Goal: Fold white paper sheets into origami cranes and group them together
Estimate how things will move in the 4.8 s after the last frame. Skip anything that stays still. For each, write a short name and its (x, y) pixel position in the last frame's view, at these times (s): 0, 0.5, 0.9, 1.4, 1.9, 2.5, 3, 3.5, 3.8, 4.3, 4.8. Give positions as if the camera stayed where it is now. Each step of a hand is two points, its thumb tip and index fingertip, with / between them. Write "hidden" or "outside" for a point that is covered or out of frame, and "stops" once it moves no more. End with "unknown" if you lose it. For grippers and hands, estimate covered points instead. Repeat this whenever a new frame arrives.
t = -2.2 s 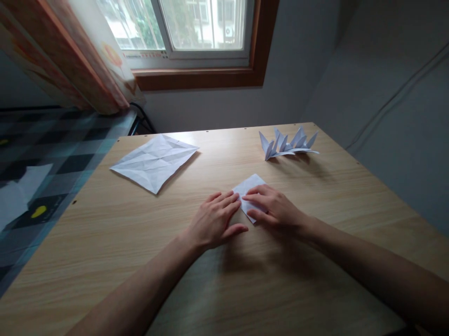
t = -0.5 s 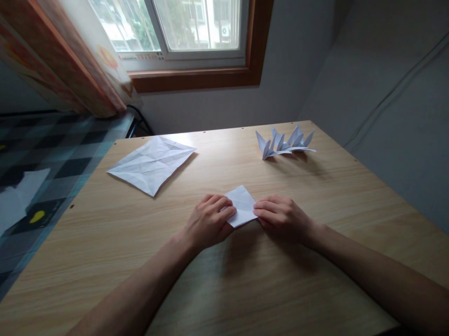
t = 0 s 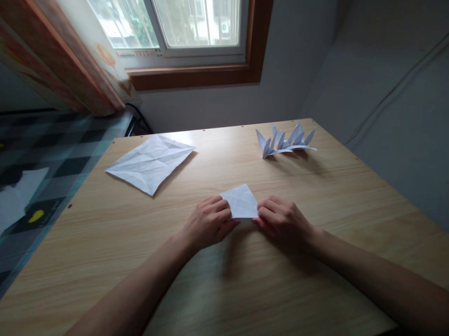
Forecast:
white paper sheet being folded: (240, 202) (240, 200) (238, 199) (245, 201) (243, 203) (239, 203) (240, 200) (239, 202) (237, 203) (238, 212) (238, 212)
left hand: (238, 219)/(226, 225) (234, 209)/(226, 204) (234, 219)/(238, 218) (244, 224)/(238, 204) (238, 219)/(237, 200) (234, 215)/(237, 199) (237, 222)/(236, 200) (238, 228)/(236, 200) (237, 228)/(234, 195) (236, 228)/(227, 206) (238, 237)/(223, 221)
right hand: (256, 218)/(261, 222) (255, 214)/(252, 217) (258, 225)/(246, 219) (263, 251)/(251, 236) (270, 224)/(251, 215) (246, 201)/(243, 201) (247, 225)/(236, 220) (263, 210)/(250, 204) (252, 207)/(240, 195) (254, 225)/(252, 216) (256, 217)/(253, 216)

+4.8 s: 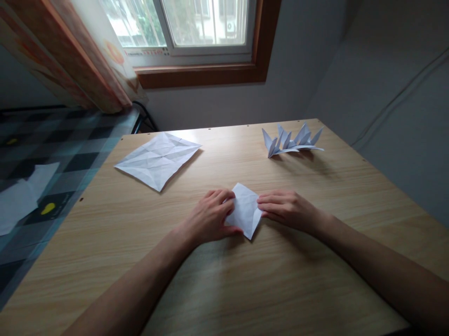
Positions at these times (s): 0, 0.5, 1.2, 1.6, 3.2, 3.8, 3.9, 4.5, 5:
white paper sheet being folded: (245, 209) (248, 207) (247, 200) (248, 198) (245, 195) (251, 194) (252, 191) (258, 193) (257, 190)
left hand: (244, 233)/(230, 218) (237, 212)/(231, 212) (241, 212)/(241, 214) (240, 214)/(247, 210) (241, 203)/(224, 167) (243, 208)/(244, 200) (251, 218)/(248, 213) (245, 212)/(245, 216) (239, 214)/(249, 211)
right hand: (263, 214)/(259, 213) (268, 198)/(265, 204) (246, 221)/(238, 218) (255, 214)/(247, 210) (267, 225)/(260, 226) (258, 235)/(250, 216) (255, 235)/(248, 211) (274, 211)/(262, 214) (267, 197)/(270, 204)

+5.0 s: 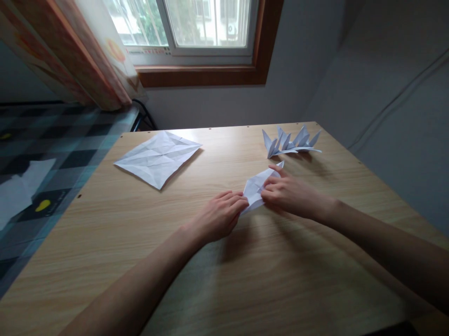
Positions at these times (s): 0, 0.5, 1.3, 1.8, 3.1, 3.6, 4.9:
white paper sheet being folded: (257, 189) (258, 189) (243, 191) (241, 204) (242, 199) (241, 202) (241, 198)
white origami crane: (271, 147) (270, 146) (281, 156) stops
left hand: (239, 212)/(249, 209) (239, 215)/(253, 213) (233, 198)/(233, 182) (226, 193)/(227, 197) (226, 212)/(231, 205) (227, 212)/(231, 205) (239, 213)/(235, 209)
right hand: (267, 196)/(270, 203) (269, 176)/(272, 170) (253, 189)/(249, 181) (250, 191)/(246, 191) (244, 255)/(234, 218) (255, 274)/(242, 240) (250, 209)/(252, 208)

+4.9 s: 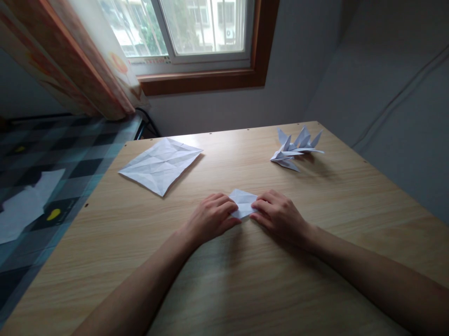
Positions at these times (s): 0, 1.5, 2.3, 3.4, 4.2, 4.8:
white paper sheet being folded: (243, 203) (242, 213) (240, 206) (240, 212) (243, 203) (239, 203)
left hand: (241, 219)/(237, 215) (231, 215)/(237, 214) (229, 201)/(222, 205) (228, 200)/(230, 193) (225, 199)/(230, 202) (230, 203)/(226, 202)
right hand: (252, 214)/(254, 213) (253, 217)/(246, 211) (249, 199)/(254, 201) (250, 197)/(252, 199) (259, 199)/(256, 204) (247, 200)/(250, 197)

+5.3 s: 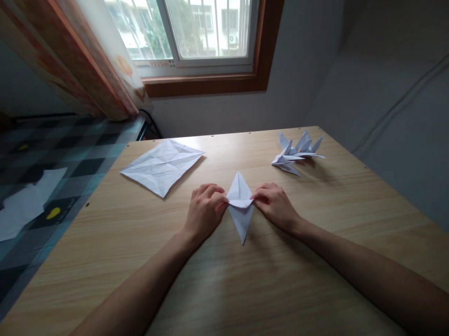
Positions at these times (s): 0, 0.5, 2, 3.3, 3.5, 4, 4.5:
white paper sheet being folded: (241, 206) (241, 207) (244, 215) (246, 208) (248, 210) stops
left hand: (227, 202)/(228, 202) (239, 217)/(231, 212) (236, 219)/(242, 199) (246, 223)/(242, 222) (245, 223)/(239, 224) (242, 223)/(243, 223) (242, 227)/(248, 217)
right hand: (253, 199)/(250, 200) (251, 209)/(250, 208) (252, 234)/(245, 201) (253, 219)/(253, 224) (257, 223)/(259, 232) (255, 204)/(250, 201) (253, 203)/(246, 197)

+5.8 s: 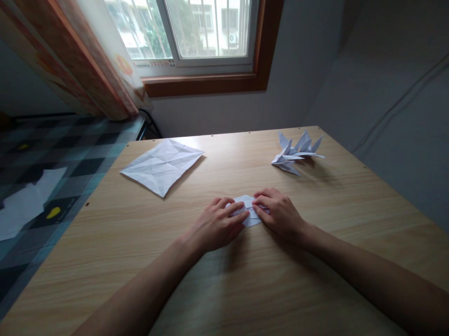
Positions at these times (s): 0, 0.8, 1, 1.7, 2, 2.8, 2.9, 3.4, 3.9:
left hand: (242, 224)/(249, 216) (240, 219)/(239, 192) (239, 212)/(238, 200) (236, 220)/(241, 216) (239, 216)/(231, 220) (234, 218)/(240, 216) (234, 220)/(240, 216) (240, 225)/(246, 215) (239, 223)/(245, 214)
right hand: (255, 206)/(253, 208) (253, 206)/(251, 207) (251, 206)/(248, 208) (250, 216)/(251, 222) (248, 213)/(255, 219) (254, 219)/(251, 223) (259, 222)/(255, 227) (249, 201)/(243, 192) (252, 204)/(245, 206)

